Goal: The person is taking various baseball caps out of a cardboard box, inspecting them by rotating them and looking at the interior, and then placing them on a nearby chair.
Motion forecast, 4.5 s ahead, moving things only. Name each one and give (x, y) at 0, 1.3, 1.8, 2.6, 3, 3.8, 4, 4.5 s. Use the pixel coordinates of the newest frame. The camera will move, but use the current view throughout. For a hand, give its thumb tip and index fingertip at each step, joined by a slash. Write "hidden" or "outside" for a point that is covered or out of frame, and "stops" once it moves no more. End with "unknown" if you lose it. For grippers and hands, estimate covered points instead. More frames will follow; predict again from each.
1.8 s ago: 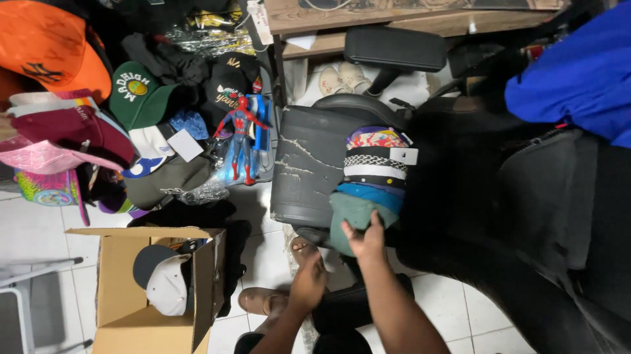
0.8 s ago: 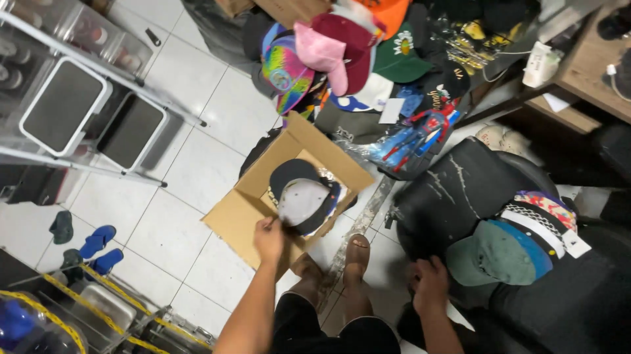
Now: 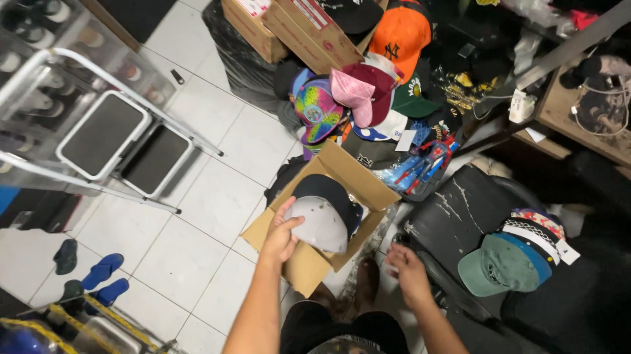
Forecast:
grey cap with black brim and yellow underside: (319, 216) (277, 213) (266, 198) (249, 220) (262, 215) (245, 239) (245, 241) (259, 232)
left hand: (303, 219)/(296, 198) (217, 238)/(233, 221) (230, 225)/(234, 208) (222, 257)/(244, 220) (251, 235)/(242, 212) (129, 287)/(109, 251) (140, 289)/(121, 255) (181, 272)/(165, 242)
right hand: (392, 256)/(392, 246) (319, 237)/(327, 217) (313, 219)/(310, 208) (318, 242)/(292, 224) (304, 241)/(289, 224) (305, 246)/(287, 227) (305, 248)/(284, 232) (308, 252)/(290, 231)

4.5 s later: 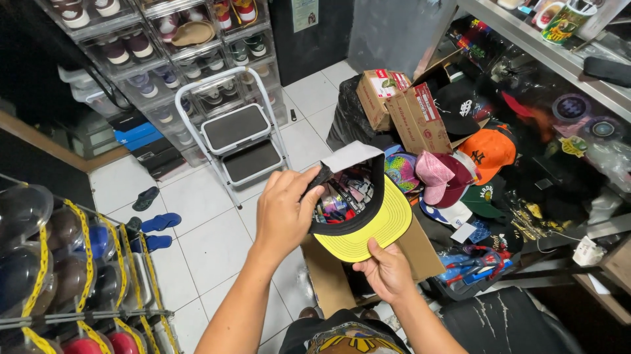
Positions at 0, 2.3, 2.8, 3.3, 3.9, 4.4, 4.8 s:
grey cap with black brim and yellow underside: (355, 202) (535, 338) (523, 333) (534, 318) stops
right hand: (370, 242)/(361, 225) (493, 344)/outside (485, 343)/outside (492, 314)/(496, 317) (391, 265)/(391, 265) (399, 269)/(401, 272) (390, 279)/(392, 278)

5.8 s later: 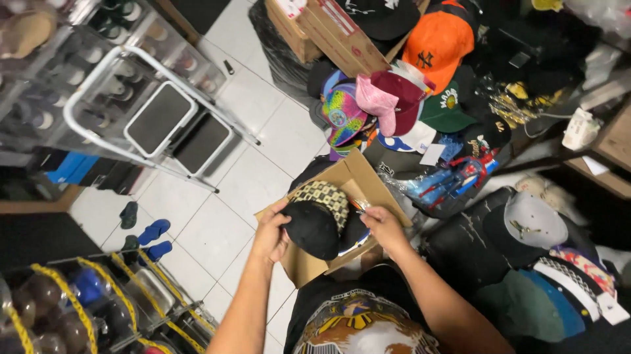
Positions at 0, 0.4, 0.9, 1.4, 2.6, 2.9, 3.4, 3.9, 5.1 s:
black cap with checkered brim: (315, 220) (294, 157) (283, 192) (280, 190) (250, 190) (246, 186) (266, 206) (267, 202) (248, 196)
left hand: (290, 219)/(287, 206) (201, 178)/(214, 154) (227, 195)/(233, 183) (235, 200)/(254, 188) (248, 230)/(253, 193) (255, 221)/(248, 186) (267, 216)/(263, 190) (172, 198)/(162, 169) (228, 213)/(246, 201)
right hand: (360, 217)/(366, 209) (328, 184)/(330, 169) (329, 194)/(321, 179) (330, 197)/(318, 182) (342, 167)/(340, 145) (287, 238)/(273, 207) (307, 205)/(305, 183) (322, 194)/(320, 174) (305, 207)/(307, 184)

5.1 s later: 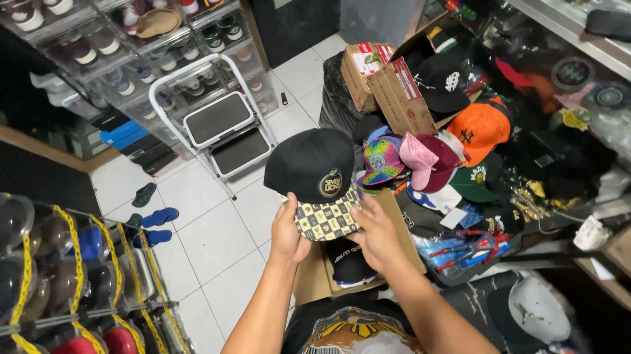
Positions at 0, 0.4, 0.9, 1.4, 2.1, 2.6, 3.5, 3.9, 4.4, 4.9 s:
black cap with checkered brim: (314, 183) (295, 183) (287, 196) (364, 219) outside outside outside stops
black GOD GIVEN cap: (350, 261) (350, 261) (350, 261) (350, 261) (350, 261) (350, 261) (355, 252) (355, 250) stops
left hand: (290, 193)/(306, 189) (259, 189)/(288, 181) (254, 193)/(278, 181) (310, 222)/(320, 214) (336, 336)/(334, 322) unknown
right hand: (354, 209)/(357, 194) (332, 214)/(328, 200) (311, 244)/(317, 226) (378, 271)/(385, 259) outside outside (419, 348)/(421, 346) (389, 338)/(393, 333) (393, 329)/(397, 325) (398, 330)/(401, 326)

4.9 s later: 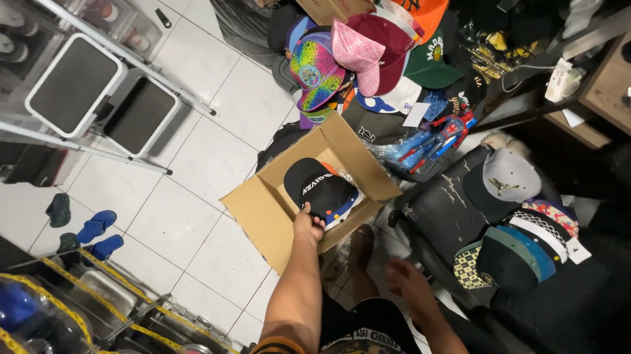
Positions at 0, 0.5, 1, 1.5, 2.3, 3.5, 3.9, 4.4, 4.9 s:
black GOD GIVEN cap: (318, 189) (314, 208) (257, 210) (220, 216) (204, 193) (223, 222) (251, 207) (247, 206) (266, 187)
left hand: (309, 203)/(307, 208) (283, 213)/(284, 214) (138, 240)/(189, 205) (179, 217)/(210, 192) (176, 214)/(189, 197) (238, 239)/(240, 231) (222, 232)/(204, 217) (147, 231)/(127, 193) (270, 213)/(271, 190)
right hand: (389, 270)/(390, 260) (361, 225)/(388, 180) (303, 235)/(305, 225) (272, 234)/(265, 244) (269, 220)/(264, 225) (278, 227)/(276, 218) (307, 206)/(298, 189) (321, 187)/(309, 170) (315, 185)/(308, 165)

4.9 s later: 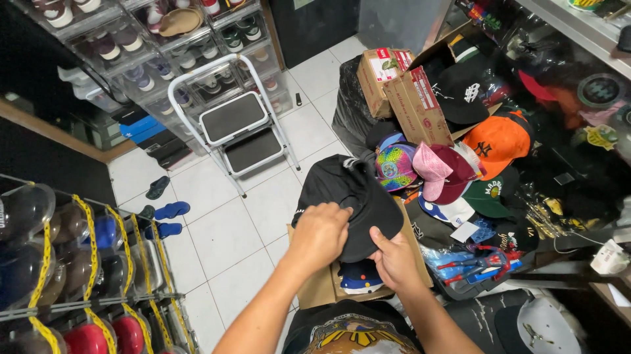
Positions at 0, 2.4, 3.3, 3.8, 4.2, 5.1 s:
black GOD GIVEN cap: (350, 206) (534, 335) (535, 321) stops
navy cap with orange brim: (360, 275) (360, 275) (363, 261) (370, 244) (343, 238) (326, 185)
right hand: (373, 228)/(373, 214) (508, 352)/outside (444, 313)/(446, 312) (420, 288)/(428, 282) (378, 256)/(381, 237) (345, 216)/(348, 205)

